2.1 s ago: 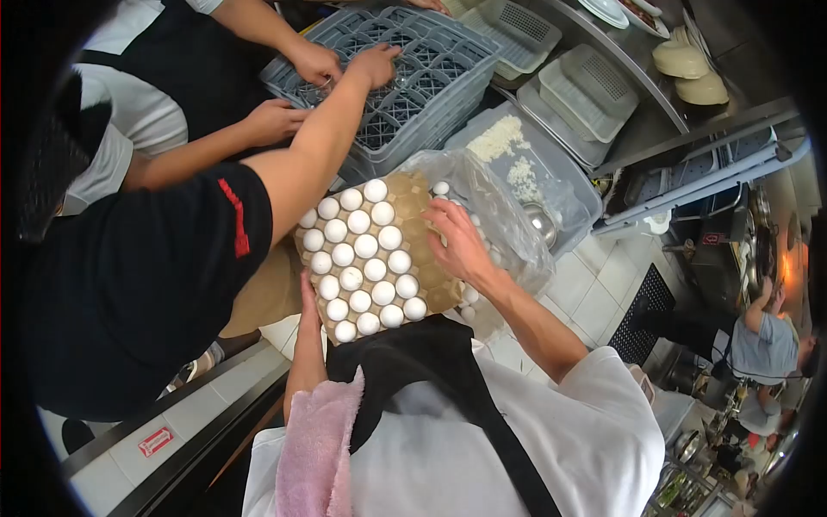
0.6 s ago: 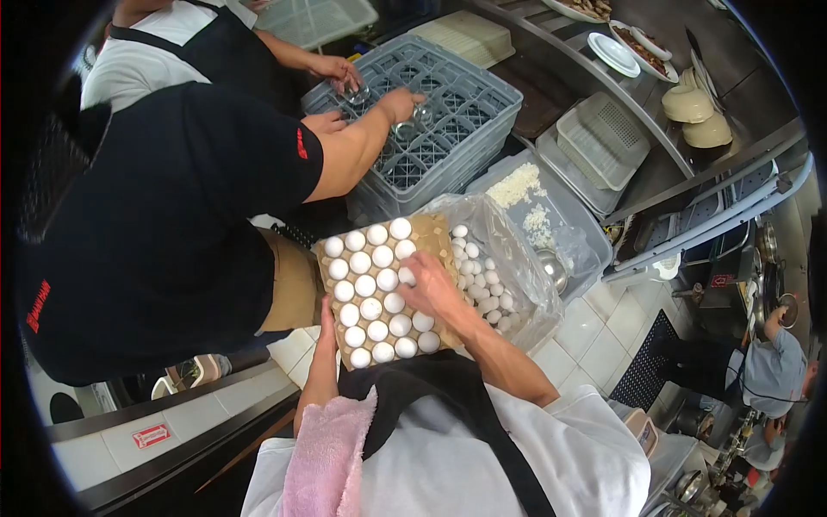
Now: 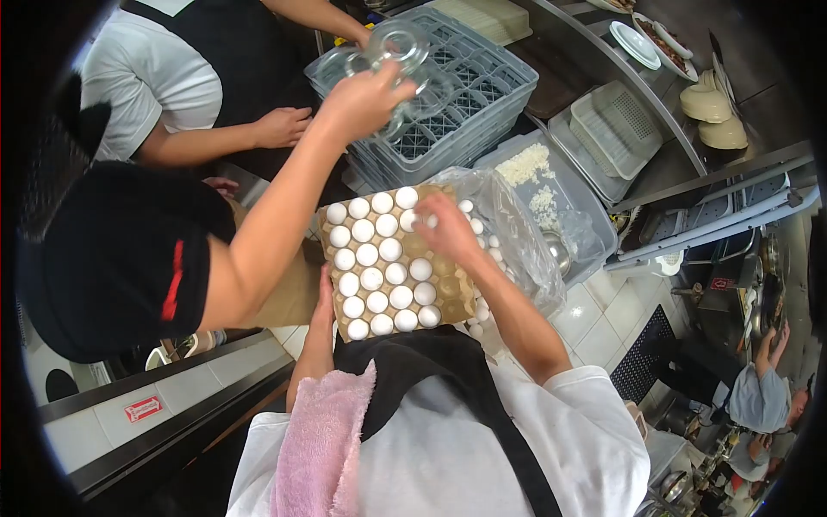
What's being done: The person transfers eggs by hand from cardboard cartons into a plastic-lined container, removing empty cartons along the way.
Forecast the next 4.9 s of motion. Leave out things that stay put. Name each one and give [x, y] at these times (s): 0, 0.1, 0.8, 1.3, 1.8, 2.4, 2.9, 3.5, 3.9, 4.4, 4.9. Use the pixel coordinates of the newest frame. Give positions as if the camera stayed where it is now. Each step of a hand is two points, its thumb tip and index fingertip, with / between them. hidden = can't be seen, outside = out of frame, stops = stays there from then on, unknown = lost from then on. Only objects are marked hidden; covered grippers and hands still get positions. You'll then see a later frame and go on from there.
brown cardboard egg tray: [394, 265] [394, 264] [396, 264] [398, 264] [391, 264] [393, 263] [402, 254] [416, 158] [428, 153] [430, 126] [430, 126]
handful of white eggs: [424, 224] [411, 220] [445, 207] [409, 184] [495, 297] hidden hidden hidden hidden hidden hidden
handful of white eggs: [362, 322] [362, 322] [362, 322] [362, 322] [362, 322] [362, 322] [362, 322] [362, 322] [362, 322] [338, 253] [311, 189]
handful of white eggs: [424, 313] [424, 313] [424, 313] [424, 313] [424, 313] [424, 313] [424, 313] [424, 313] [424, 313] [403, 238] [378, 192]
left hand: [325, 263]/[346, 260] [326, 262]/[346, 259] [327, 262]/[348, 260] [329, 261]/[350, 259] [323, 260]/[343, 257] [328, 256]/[347, 252] [326, 240]/[348, 235] [338, 181]/[357, 174] [354, 172]/[373, 167] [355, 229]/[357, 216] [330, 209]/[335, 201]
right hand: [423, 222]/[420, 210] [414, 230]/[411, 217] [432, 202]/[429, 184] [414, 208]/[408, 181] [487, 301]/[492, 301] [459, 224]/[446, 225] [489, 235]/[465, 235] [469, 194]/[448, 185] [475, 197]/[458, 185] [400, 254]/[399, 238] [366, 236]/[367, 218]

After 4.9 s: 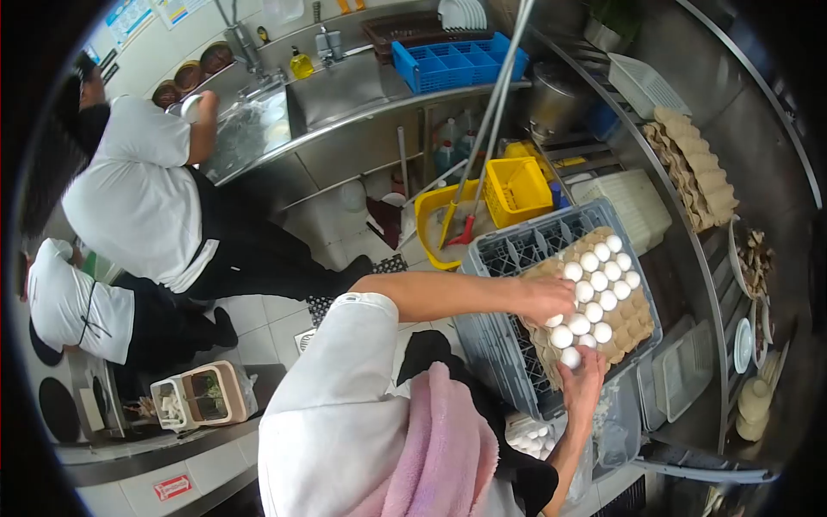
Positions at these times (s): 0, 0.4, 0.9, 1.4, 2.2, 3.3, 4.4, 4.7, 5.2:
handful of white eggs: [552, 318] [501, 289] [576, 251] [580, 227] [602, 240] [566, 443] hidden hidden hidden
handful of white eggs: [571, 358] [564, 404] [570, 302] [610, 322] [615, 321] [525, 494] hidden hidden hidden
handful of white eggs: hidden hidden hidden [590, 293] [590, 293] [590, 293] [644, 303] [590, 281] [615, 303]
handful of white eggs: hidden hidden hidden [577, 256] [577, 256] [577, 256] [575, 259] [586, 230] [584, 251]
left hand: [515, 343]/[529, 340] [521, 232]/[530, 232] [540, 269]/[558, 252] [550, 237]/[549, 238] [555, 252]/[577, 243] [556, 452]/[559, 434] [577, 262]/[597, 253] [593, 222]/[602, 216] [589, 252]/[600, 246]
right hand: [528, 396]/[549, 379] [606, 348]/[604, 337] [576, 319]/[580, 293] [618, 322]/[625, 301] [604, 328]/[622, 318] [537, 494]/[536, 489] [646, 293]/[646, 288] [592, 295]/[598, 280] [626, 292]/[627, 279]

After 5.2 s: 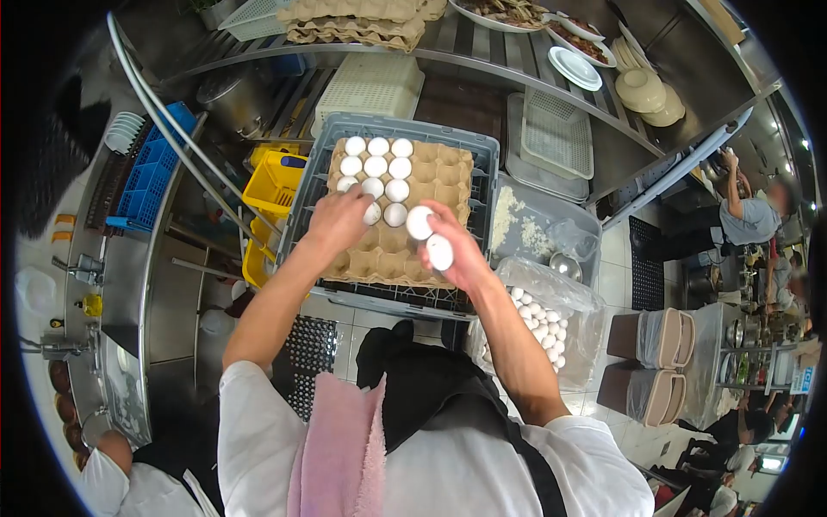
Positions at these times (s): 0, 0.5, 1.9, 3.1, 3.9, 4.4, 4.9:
handful of white eggs: [430, 237] [397, 209] [412, 207] [544, 315] hidden hidden hidden
handful of white eggs: [364, 211] [307, 212] [342, 203] [505, 294] hidden hidden hidden
left hand: [365, 221]/[367, 202] [298, 212]/[305, 176] [338, 227]/[333, 203] [520, 299]/[507, 291] [484, 310]/[483, 306] unknown
right hand: [427, 227]/[417, 208] [400, 230]/[403, 201] [405, 215]/[413, 192] [539, 315]/[548, 306] [434, 214]/[431, 199] unknown

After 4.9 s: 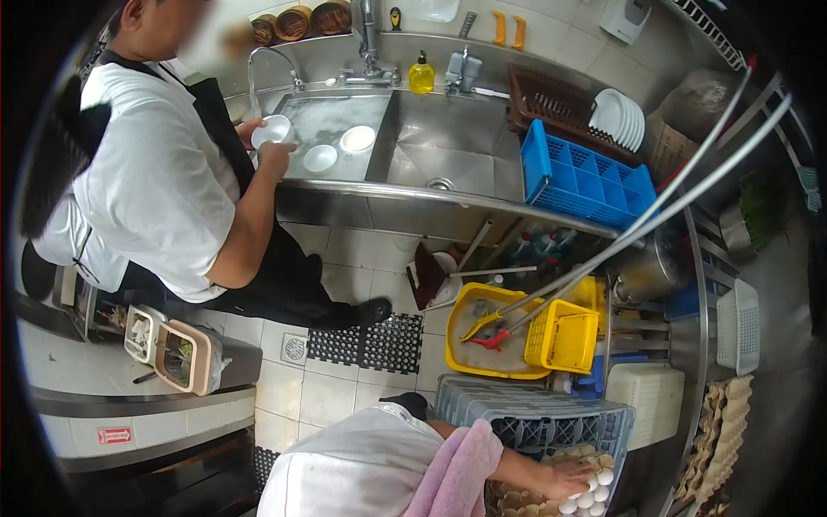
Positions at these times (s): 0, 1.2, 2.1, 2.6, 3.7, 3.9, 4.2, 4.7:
handful of white eggs: hidden [594, 481] [611, 471] [628, 489] hidden hidden hidden hidden
pair of white eggs: hidden [568, 508] [568, 508] [568, 508] [568, 508] [568, 508] outside [603, 508]

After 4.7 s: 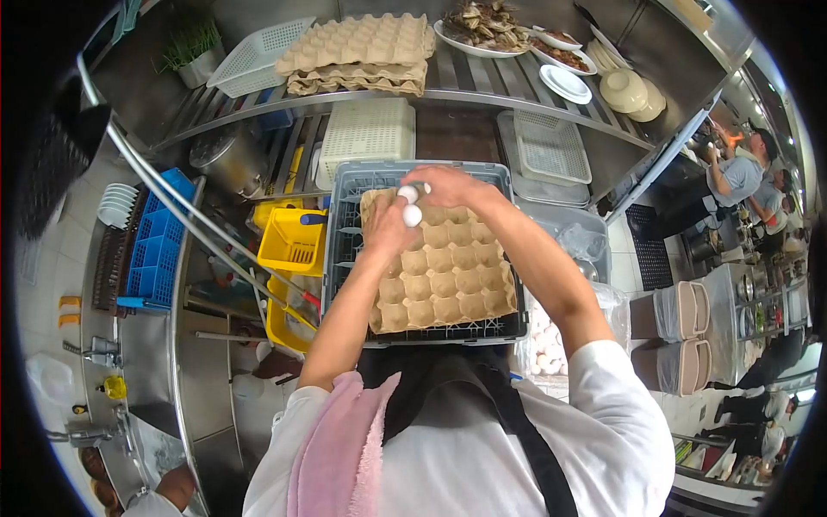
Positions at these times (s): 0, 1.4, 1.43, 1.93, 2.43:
pair of white eggs: [412, 191] [564, 363] [560, 363] hidden hidden
white egg: [412, 215] [554, 352] [549, 350] hidden hidden
left hand: [413, 228]/[405, 204] [557, 361]/[560, 348] [555, 359]/[556, 346] [547, 333]/[544, 329] [441, 275]/[418, 260]
right hand: [422, 204]/[406, 185] [558, 355]/[563, 357] [555, 355]/[560, 357] [568, 309]/[567, 304] [502, 232]/[477, 237]

